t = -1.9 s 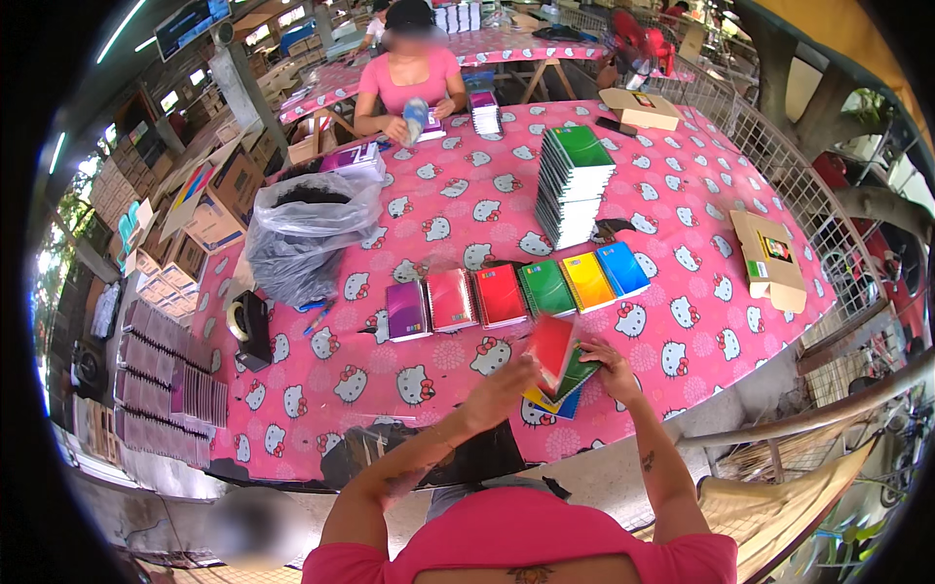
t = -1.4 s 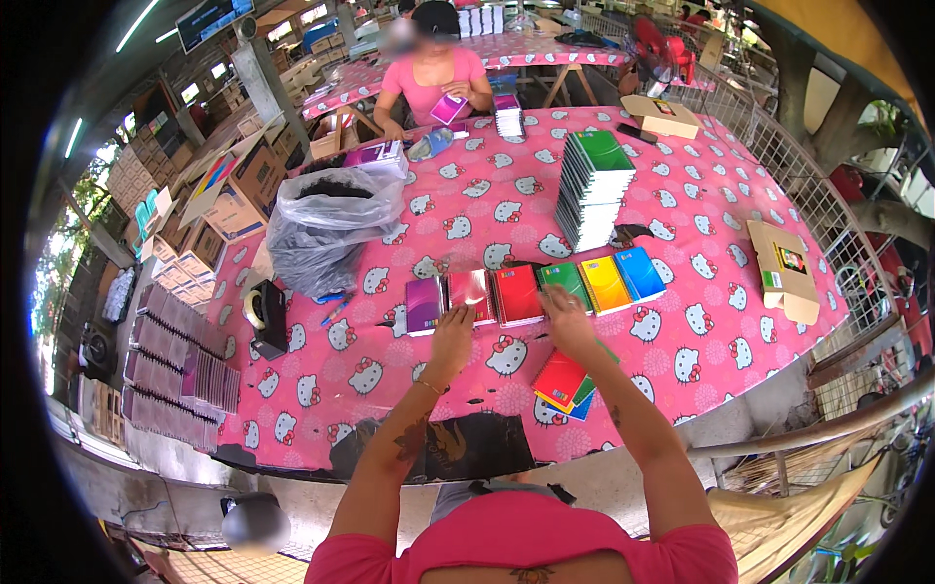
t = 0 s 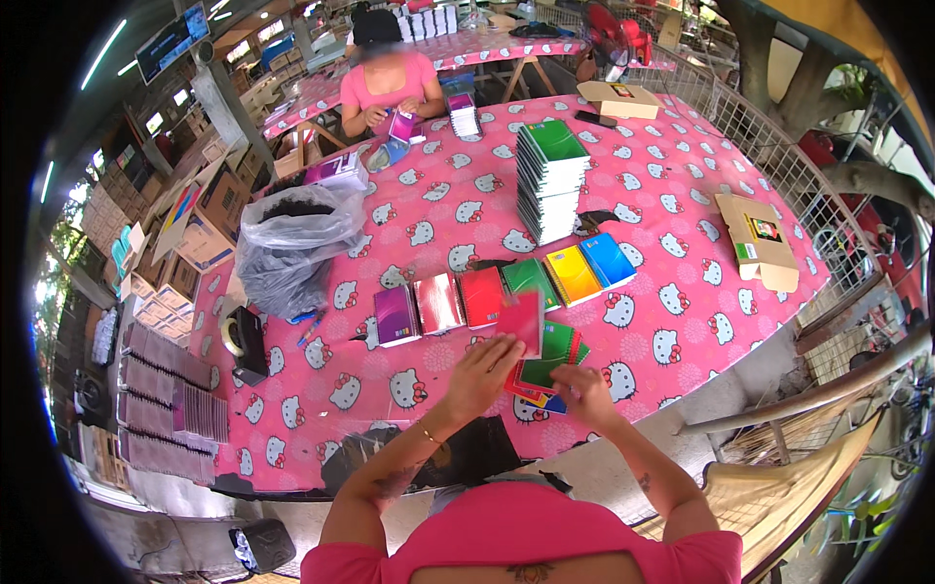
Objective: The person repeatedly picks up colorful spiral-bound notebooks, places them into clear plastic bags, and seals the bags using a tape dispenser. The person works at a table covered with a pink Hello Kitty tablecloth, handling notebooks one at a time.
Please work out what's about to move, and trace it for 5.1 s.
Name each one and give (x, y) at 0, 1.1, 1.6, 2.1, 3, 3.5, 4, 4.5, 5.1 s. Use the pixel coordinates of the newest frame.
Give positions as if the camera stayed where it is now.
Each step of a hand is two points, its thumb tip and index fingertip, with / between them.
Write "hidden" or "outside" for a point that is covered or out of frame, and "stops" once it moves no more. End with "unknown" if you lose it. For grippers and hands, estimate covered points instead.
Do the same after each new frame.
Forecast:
stack of colorful spiral notebooks: (546, 383) (546, 383) (549, 373) (510, 377) (275, 425) (304, 422) (303, 427) (313, 414) (327, 412)
green spiral notebook: (552, 356) (571, 345) hidden hidden hidden hidden hidden hidden hidden
pink spiral notebook: (520, 324) (547, 356) hidden hidden hidden hidden hidden hidden hidden
purple spiral notebook: (394, 314) (393, 314) (545, 357) (509, 364) hidden hidden hidden hidden hidden
blue spiral notebook: (608, 260) (612, 258) (578, 361) (539, 353) hidden hidden hidden hidden hidden
left hand: (505, 359)/(517, 342) (382, 324)/(360, 319) (533, 364)/(522, 327) (506, 375)/(503, 349) (300, 444)/(275, 409) (327, 442)/(307, 403) (321, 446)/(285, 399) (301, 399)/(309, 404) (307, 403)/(311, 411)
right hand: (562, 387)/(557, 375) (636, 269)/(638, 255) (580, 368)/(594, 351) (528, 362)/(541, 339) (332, 443)/(316, 382) (313, 445)/(323, 391) (327, 446)/(329, 406) (328, 419)/(340, 408) (351, 406)/(367, 410)

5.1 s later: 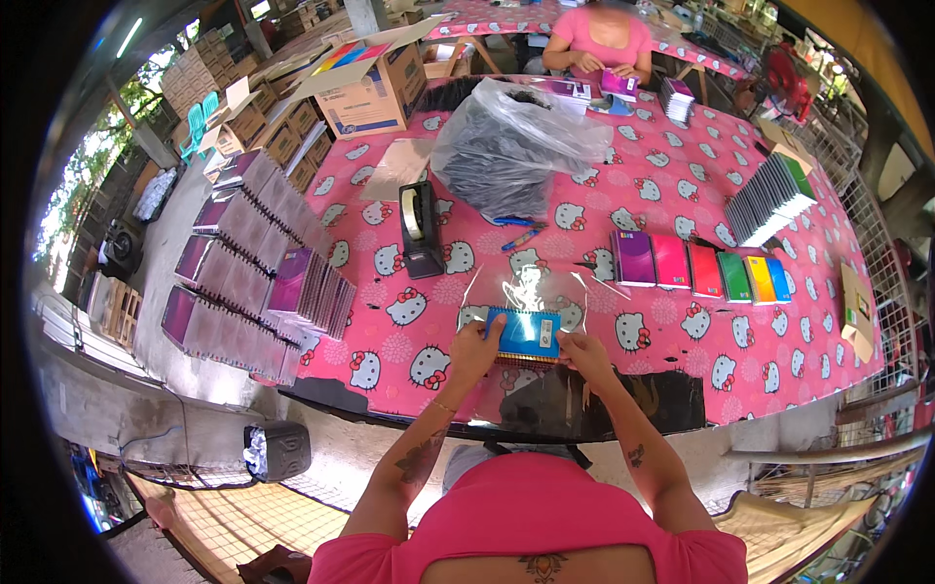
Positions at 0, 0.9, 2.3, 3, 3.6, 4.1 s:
clear plastic wrapper: (526, 311) (524, 337) (531, 319) (528, 317) stops
left hand: (503, 318)/(485, 328) (483, 393)/(488, 384) (519, 295)/(518, 287) (524, 339)/(526, 330) (523, 346)/(529, 330) (501, 356)/(494, 331)
right hand: (559, 335)/(557, 343) (560, 402)/(559, 397) (518, 378)/(512, 349) (511, 376)/(515, 350) (525, 381)/(529, 347) (538, 363)/(537, 338)

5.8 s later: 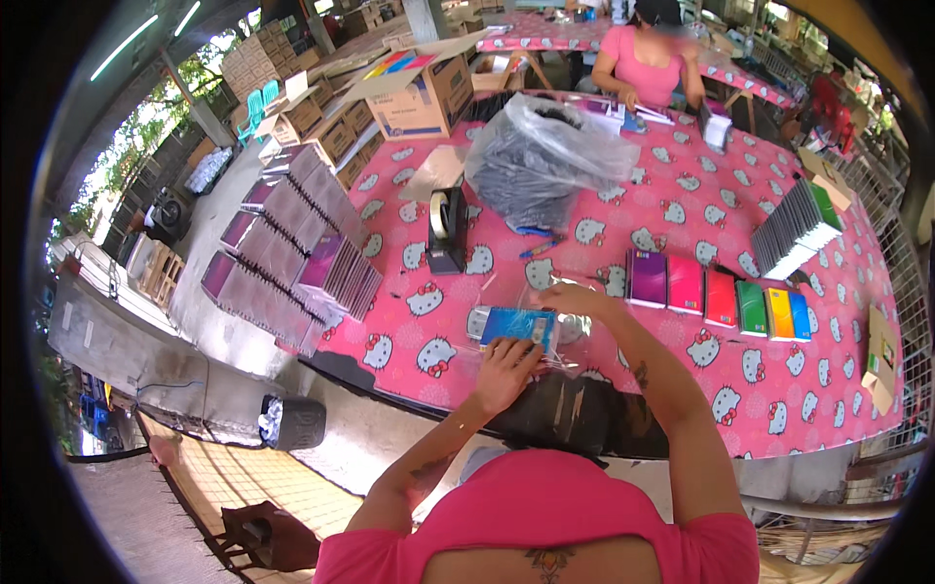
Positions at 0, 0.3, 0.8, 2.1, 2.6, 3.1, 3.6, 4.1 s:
left hand: (529, 353)/(530, 335) (482, 313)/(482, 295) (437, 259)/(442, 259) (498, 306)/(503, 298) (525, 295)/(507, 251) (513, 293)/(510, 285) (510, 332)/(512, 294) (503, 319)/(501, 297)
right hand: (537, 286)/(535, 300) (550, 296)/(540, 276) (502, 332)/(498, 306) (542, 328)/(551, 289) (533, 340)/(521, 314) (525, 288)/(516, 272) (532, 326)/(522, 294) (528, 332)/(526, 304)

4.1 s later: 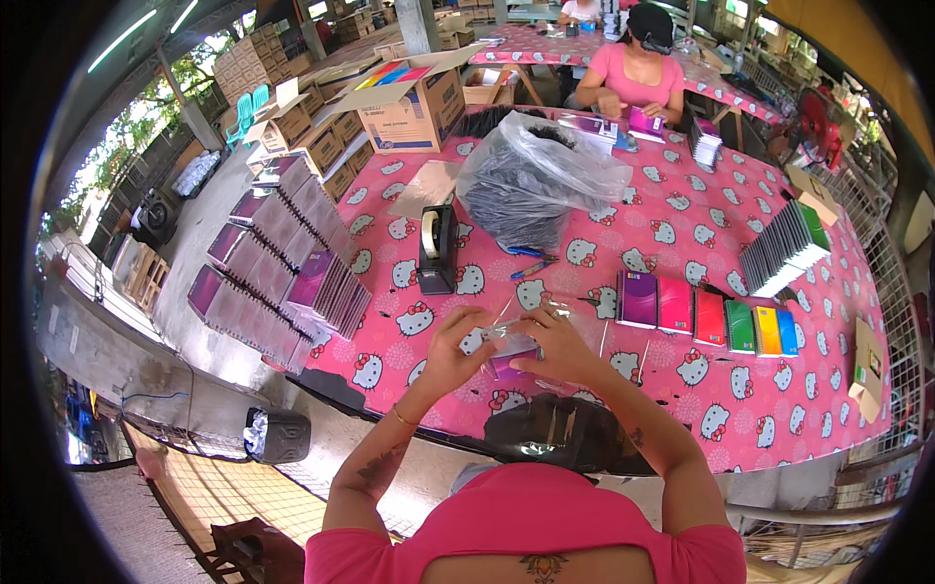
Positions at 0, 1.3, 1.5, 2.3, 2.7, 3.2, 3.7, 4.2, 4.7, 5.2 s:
stack of colorful spiral notebooks: (511, 349) (513, 349) (509, 349) (514, 349) (519, 327) (542, 355) (533, 357) (534, 362) (541, 361) (546, 361)
clear plastic wrapper: (514, 343) (514, 343) (509, 343) (515, 344) (522, 327) (544, 344) (533, 343) (532, 348) (544, 348) (552, 347)
left hand: (497, 349)/(494, 327) (429, 265)/(430, 268) (419, 287)/(420, 284) (508, 324)/(503, 306) (523, 341)/(500, 305) (526, 358)/(520, 327) (428, 262)/(428, 263) (472, 324)/(480, 312) (512, 345)/(521, 339) (552, 331)/(547, 280)
right hand: (520, 361)/(518, 333) (522, 337)/(530, 311) (515, 337)/(522, 311) (523, 334)/(533, 309) (525, 391)/(534, 370) (543, 374)/(552, 334) (518, 372)/(522, 346) (514, 374)/(522, 350) (561, 375)/(579, 348) (542, 385)/(542, 356)

